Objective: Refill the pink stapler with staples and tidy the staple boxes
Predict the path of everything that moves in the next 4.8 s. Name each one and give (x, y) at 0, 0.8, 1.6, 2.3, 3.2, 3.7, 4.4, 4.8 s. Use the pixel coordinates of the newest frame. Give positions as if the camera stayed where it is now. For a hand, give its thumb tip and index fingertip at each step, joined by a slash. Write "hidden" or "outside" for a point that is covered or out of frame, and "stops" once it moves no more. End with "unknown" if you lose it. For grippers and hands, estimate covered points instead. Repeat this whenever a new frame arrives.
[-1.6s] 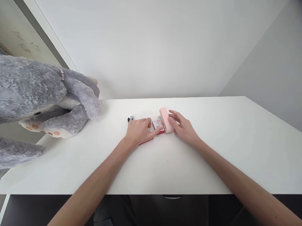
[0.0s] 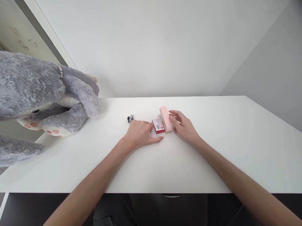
red and white staple box: hidden (148, 130) (150, 127) (155, 118) (156, 121) (157, 122) stops
left hand: (162, 137)/(149, 135) (149, 113)/(146, 118) (161, 133)/(151, 121) (161, 126)/(151, 114) (163, 133)/(157, 115) (161, 128)/(157, 113) (155, 116)/(154, 114) (158, 119)/(158, 117)

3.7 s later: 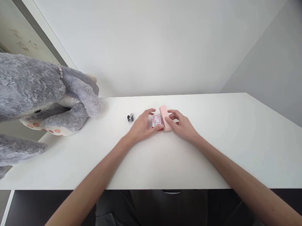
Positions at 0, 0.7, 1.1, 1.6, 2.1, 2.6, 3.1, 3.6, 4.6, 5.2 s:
red and white staple box: (158, 124) (158, 124) (158, 124) (158, 124) (159, 130) stops
small black and silver clip: (130, 117) (130, 117) (130, 117) (130, 117) (130, 117) (130, 117) (130, 117) (130, 117) (142, 117) (148, 118)
left hand: (161, 126)/(156, 111) (154, 115)/(154, 112) (157, 117)/(157, 116) (153, 114)/(154, 124) (155, 116)/(157, 119) (155, 133)/(155, 117) (158, 134)/(156, 120) (152, 120)/(150, 112) (136, 113)/(137, 111) (148, 115)/(145, 116)
right hand: (167, 117)/(166, 112) (166, 117)/(166, 113) (167, 117)/(166, 113) (167, 118)/(166, 113) (167, 117)/(166, 114) (167, 115)/(167, 122) stops

